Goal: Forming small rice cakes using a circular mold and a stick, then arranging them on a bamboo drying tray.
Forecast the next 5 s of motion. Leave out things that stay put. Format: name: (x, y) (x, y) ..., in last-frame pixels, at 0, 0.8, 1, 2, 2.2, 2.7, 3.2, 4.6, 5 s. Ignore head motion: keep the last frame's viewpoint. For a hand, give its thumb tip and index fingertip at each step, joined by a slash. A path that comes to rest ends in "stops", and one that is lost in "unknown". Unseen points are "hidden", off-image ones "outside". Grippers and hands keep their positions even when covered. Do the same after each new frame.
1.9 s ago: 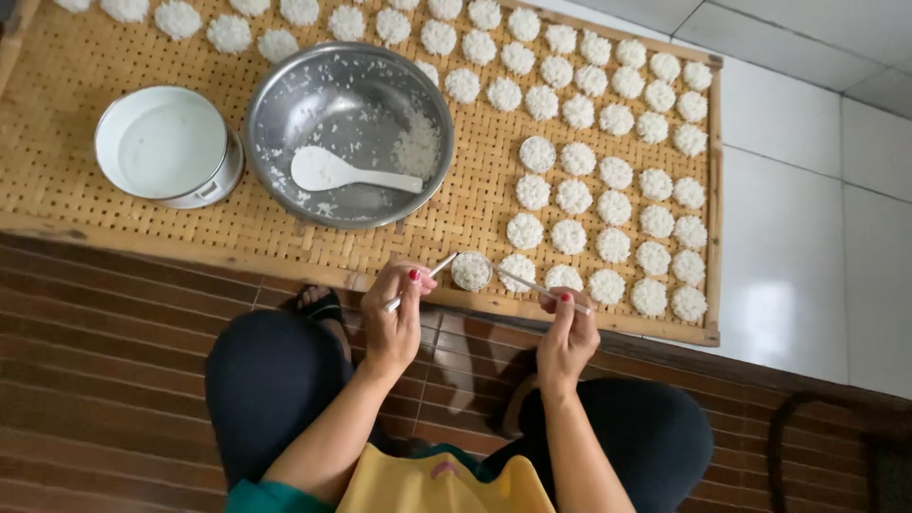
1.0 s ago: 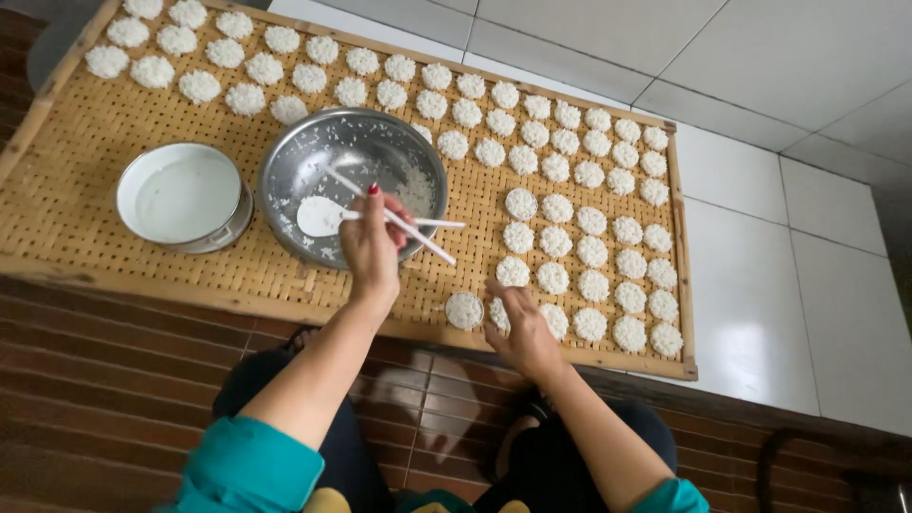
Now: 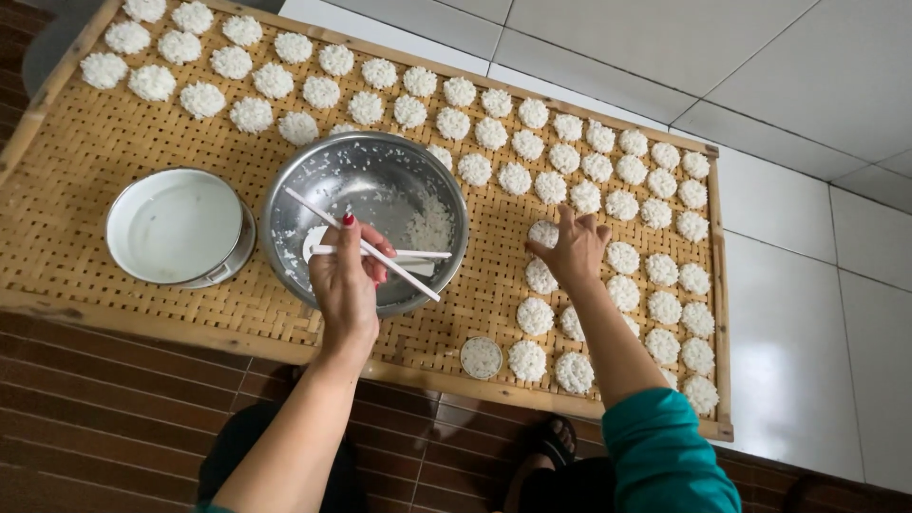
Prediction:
white plastic stick: (362, 244) (365, 241) (361, 239) (270, 234) (223, 237) (253, 221) (286, 257) (269, 283) (273, 279)
white plastic stick: (385, 252) (384, 248) (381, 247) (287, 244) (255, 263) (253, 234) (282, 261) (267, 287) (273, 287)
small ring mold: (543, 237) (542, 235) (542, 232) (484, 300) stops
white rice paddle: (328, 248) (328, 248) (328, 248) (328, 248) (328, 248) (331, 252) (404, 233) (377, 231) (388, 245)
stainless steel bowl: (365, 224) (365, 224) (365, 224) (365, 224) (365, 224) (365, 224) (353, 221) (340, 196) (343, 196)
left hand: (349, 221)/(380, 241) (352, 217)/(382, 239) (349, 217)/(380, 237) (239, 208)/(282, 224) (200, 202)/(250, 227) (265, 238)/(268, 242) (295, 276)/(260, 250) (272, 247)/(263, 241) (267, 244)/(261, 240)
right hand: (530, 244)/(561, 213) (529, 248)/(555, 210) (527, 238)/(558, 204) (471, 312)/(478, 273) (451, 267)/(451, 252) (378, 257)/(373, 245) (477, 209)/(451, 212) (424, 208)/(414, 214) (431, 242)/(422, 232)

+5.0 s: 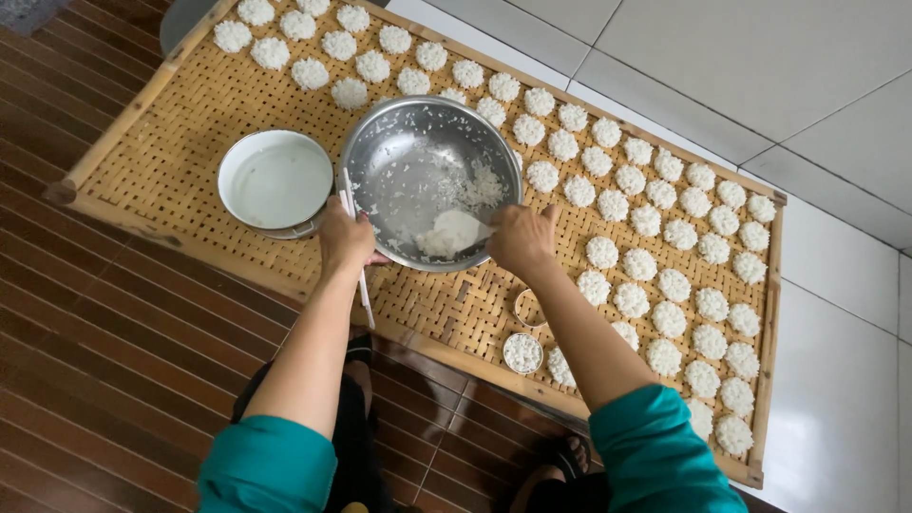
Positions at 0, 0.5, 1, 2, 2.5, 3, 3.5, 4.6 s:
white plastic stick: (356, 245) (356, 247) (350, 250) (348, 196) (350, 189) (380, 225) (422, 241) (545, 332)
white plastic stick: (355, 252) (355, 253) (347, 253) (342, 202) (344, 196) (391, 249) (434, 253) (639, 335)
white rice paddle: (470, 231) (428, 238) (445, 238) (571, 295) (567, 291) (503, 230) (439, 235) (439, 235)
left hand: (360, 212)/(353, 209) (359, 215)/(352, 207) (360, 221)/(352, 215) (361, 224)/(343, 220) (353, 210)/(339, 214) (398, 179)/(407, 210) (431, 198)/(447, 230) (569, 329)/(559, 336)
right hand: (501, 239)/(493, 230) (461, 248)/(445, 236) (482, 249)/(468, 236) (604, 321)/(594, 306) (609, 322)/(591, 310) (541, 271)/(538, 247) (470, 244)/(457, 234) (648, 336)/(632, 327)

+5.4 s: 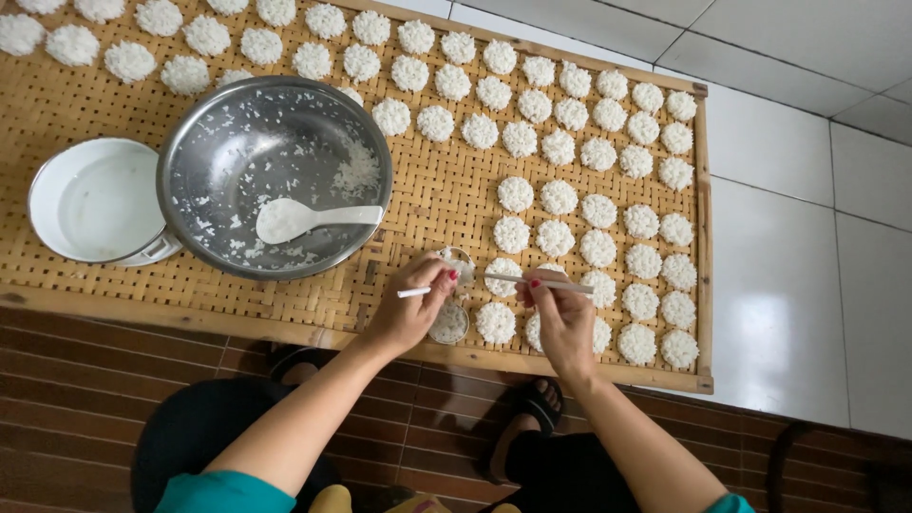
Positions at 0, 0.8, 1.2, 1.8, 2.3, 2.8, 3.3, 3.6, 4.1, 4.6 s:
white plastic stick: (420, 291) (441, 299) (437, 295) (417, 282) (443, 301) (431, 293) (405, 263) (397, 269) stops
white plastic stick: (537, 282) (526, 287) (526, 285) (514, 279) (527, 283) (537, 275) (511, 273) (518, 263) (511, 264) (495, 249)
left hand: (454, 267)/(455, 283) (461, 288)/(457, 299) (460, 283)/(457, 297) (440, 264)/(442, 272) (462, 291)/(461, 298) (458, 275)/(460, 283) (420, 247)/(423, 257) stops
right hand: (537, 280)/(521, 274) (531, 285)/(519, 287) (534, 285)/(520, 285) (525, 278)/(511, 275) (533, 279)/(521, 283) (546, 270)/(528, 269) (522, 272)/(508, 269) (523, 263)/(512, 258) (511, 264)/(496, 259) (500, 249)/(486, 245)

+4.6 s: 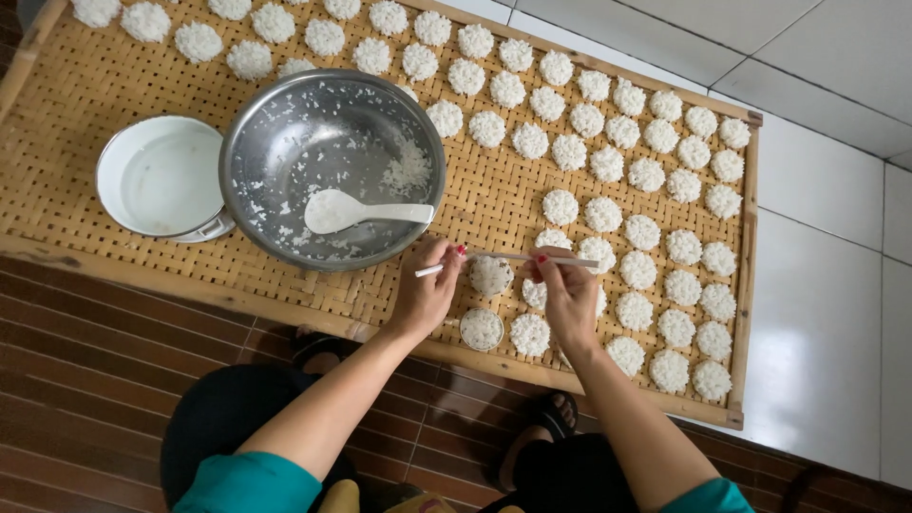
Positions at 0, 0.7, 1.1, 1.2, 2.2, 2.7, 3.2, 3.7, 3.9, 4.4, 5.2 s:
white plastic stick: (537, 258) (547, 267) (564, 278) (559, 278) (560, 271) (550, 272) (542, 273) (541, 278) (549, 274) stops
right hand: (542, 259)/(528, 253) (560, 261)/(540, 262) (572, 271)/(551, 275) (566, 273)/(547, 276) (577, 267)/(560, 266) (564, 268)/(548, 269) (554, 268)/(539, 269) (555, 270)/(540, 274) (565, 267)/(549, 271) stops

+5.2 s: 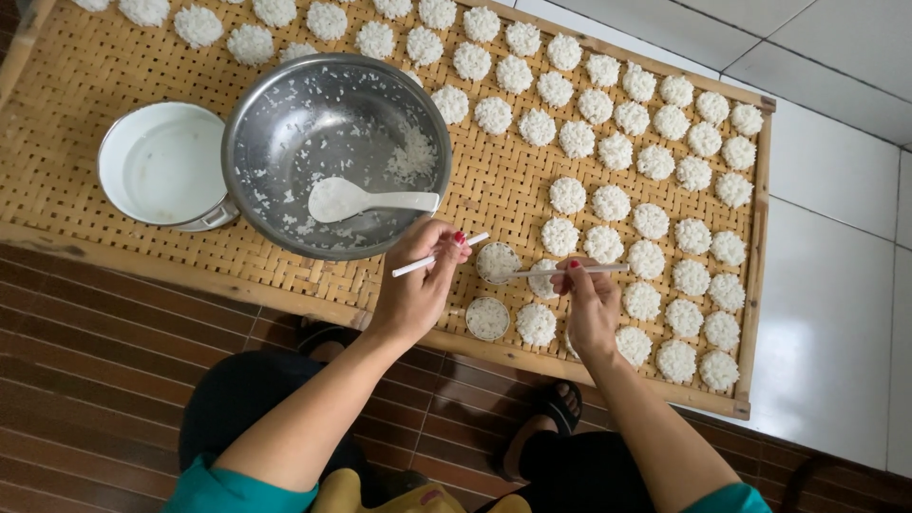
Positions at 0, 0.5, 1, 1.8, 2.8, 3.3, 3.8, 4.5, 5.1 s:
white plastic stick: (563, 271) (565, 269) (571, 270) (576, 269) (582, 267) (576, 264) (570, 261) (567, 260) (562, 259)
right hand: (577, 264)/(560, 269) (576, 261)/(562, 266) (584, 262)/(570, 266) (591, 263)/(577, 265) (596, 258)/(580, 264) (593, 259)/(576, 260) (582, 256)/(566, 258) stops

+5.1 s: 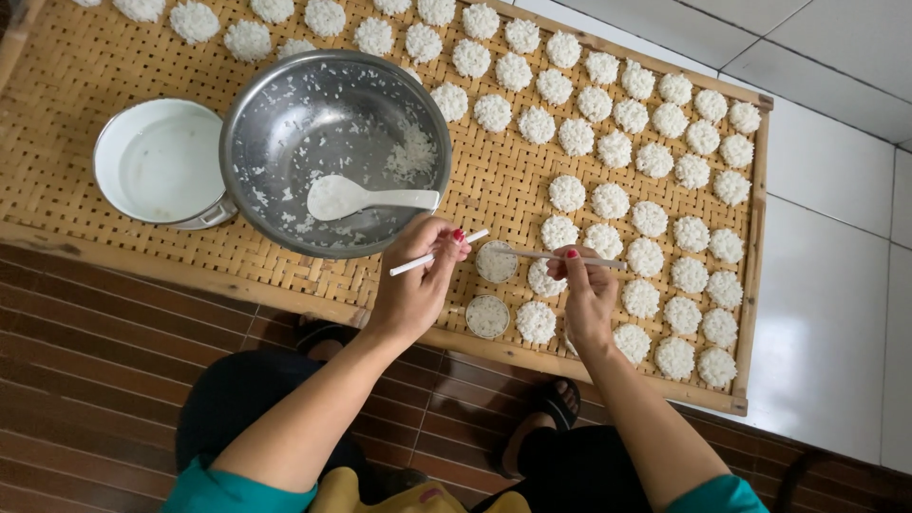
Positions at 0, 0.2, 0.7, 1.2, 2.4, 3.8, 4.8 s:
white plastic stick: (559, 256) (555, 256) (555, 260) (556, 265) (563, 267) (584, 262) (578, 263)
right hand: (573, 250)/(556, 253) (569, 250)/(551, 253) (570, 253)/(553, 255) (573, 259)/(556, 263) (579, 258)/(563, 262) (602, 253)/(586, 257) (593, 254)/(577, 260)

